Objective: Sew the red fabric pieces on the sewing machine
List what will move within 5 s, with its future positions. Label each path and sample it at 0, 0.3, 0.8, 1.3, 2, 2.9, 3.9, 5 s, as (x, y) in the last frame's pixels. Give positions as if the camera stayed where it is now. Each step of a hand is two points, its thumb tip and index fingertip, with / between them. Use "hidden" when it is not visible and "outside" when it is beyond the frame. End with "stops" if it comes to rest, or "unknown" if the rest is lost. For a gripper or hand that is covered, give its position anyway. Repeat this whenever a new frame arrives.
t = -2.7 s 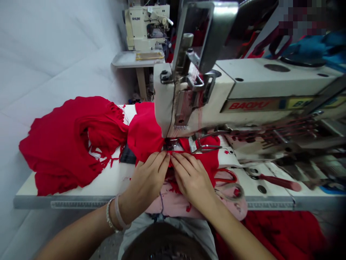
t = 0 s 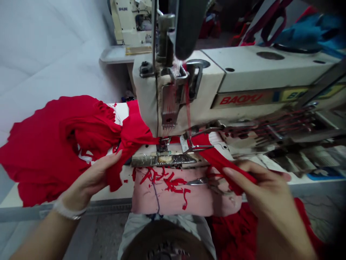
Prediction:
red fabric piece: (138, 134) (132, 129) (142, 132) (141, 133) (141, 131) (141, 129) (142, 120) hidden
red fabric piece: hidden hidden hidden hidden hidden hidden (67, 97) (138, 137)
left hand: (123, 153)/(125, 156) (70, 137)/(75, 132) (156, 162)/(162, 155) (157, 167)/(163, 154) (156, 166)/(161, 153) (153, 161)/(162, 151) (69, 93)/(68, 101) (135, 164)/(125, 167)
right hand: (228, 166)/(237, 176) (175, 170)/(168, 166) (176, 165)/(170, 157) (171, 168)/(166, 156) (169, 163)/(164, 151) (171, 158)/(163, 151) unknown

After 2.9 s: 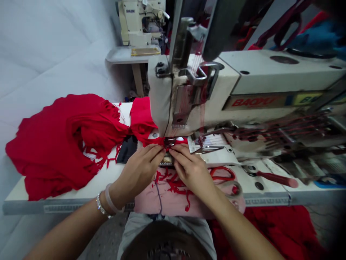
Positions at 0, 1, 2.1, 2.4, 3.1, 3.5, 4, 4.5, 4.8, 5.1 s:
red fabric piece: (146, 129) (146, 120) hidden hidden hidden hidden hidden hidden hidden hidden
red fabric piece: hidden (76, 95) (144, 136) (146, 141) (149, 146) (147, 136) stops
left hand: (157, 161)/(166, 152) (78, 91)/(76, 99) (141, 163)/(130, 165) (138, 175)/(130, 178) (60, 140)/(91, 125) (158, 165)/(163, 155) (160, 170)/(166, 156) (159, 166)/(167, 154) stops

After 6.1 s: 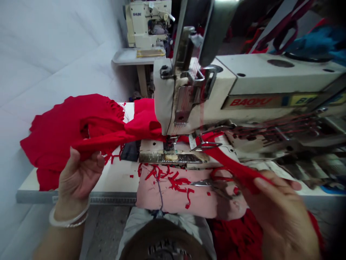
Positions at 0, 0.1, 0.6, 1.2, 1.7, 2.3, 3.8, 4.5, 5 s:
left hand: (76, 142)/(81, 143) (79, 130)/(87, 132) (159, 161)/(165, 150) (162, 164)/(169, 151) (161, 163)/(169, 151) (161, 160)/(168, 152) unknown
right hand: (245, 173)/(249, 179) (232, 163)/(245, 163) (182, 166)/(176, 156) (175, 162)/(171, 152) (175, 161)/(171, 153) (174, 155)/(170, 150) unknown

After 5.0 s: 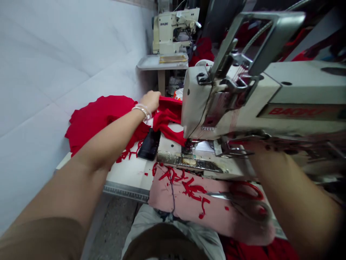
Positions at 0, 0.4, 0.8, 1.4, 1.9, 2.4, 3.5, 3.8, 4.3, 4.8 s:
red fabric piece: (170, 103) (170, 123) (171, 134) (174, 133) (172, 132) stops
left hand: (156, 100)/(160, 98) (151, 139)/(155, 143) (152, 154)/(161, 150) (117, 106)/(131, 94) (184, 159)/(189, 156) (181, 165)/(186, 158) (180, 163)/(187, 154) (177, 164)/(186, 156) (178, 161)/(186, 153) (180, 162)/(187, 153)

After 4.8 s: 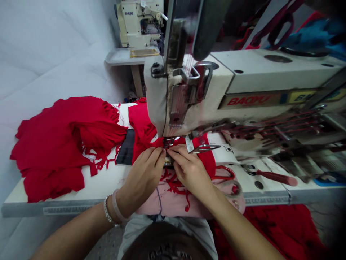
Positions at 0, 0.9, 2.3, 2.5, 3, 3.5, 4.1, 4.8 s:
red fabric piece: (146, 134) (136, 125) (143, 132) (142, 132) (143, 132) (141, 131) stops
left hand: (159, 163)/(165, 152) (70, 132)/(73, 131) (157, 165)/(165, 154) (156, 165)/(164, 154) (160, 168)/(166, 156) (159, 167)/(166, 154) (158, 163)/(166, 154) (158, 161)/(165, 151)
right hand: (174, 159)/(165, 151) (184, 171)/(180, 164) (177, 166)/(173, 156) (176, 165)/(171, 155) (174, 166)/(168, 156) (173, 165)/(168, 155) (172, 158)/(166, 153) (174, 159)/(166, 150)

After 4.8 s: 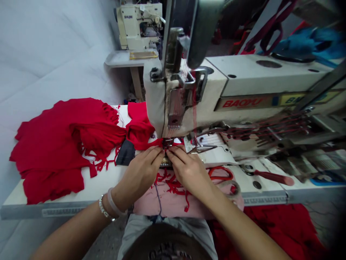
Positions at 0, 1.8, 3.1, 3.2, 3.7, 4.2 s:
red fabric piece: hidden (144, 111) (147, 148) (147, 147) (144, 139) (144, 138)
left hand: (157, 161)/(164, 151) (125, 106)/(131, 106) (64, 140)/(81, 126) (81, 132)/(100, 117) (156, 168)/(163, 154) (158, 169)/(165, 154)
right hand: (173, 159)/(165, 151) (204, 126)/(203, 128) (288, 176)/(279, 184) (257, 174)/(248, 183) (177, 166)/(171, 154) (174, 168)/(168, 156)

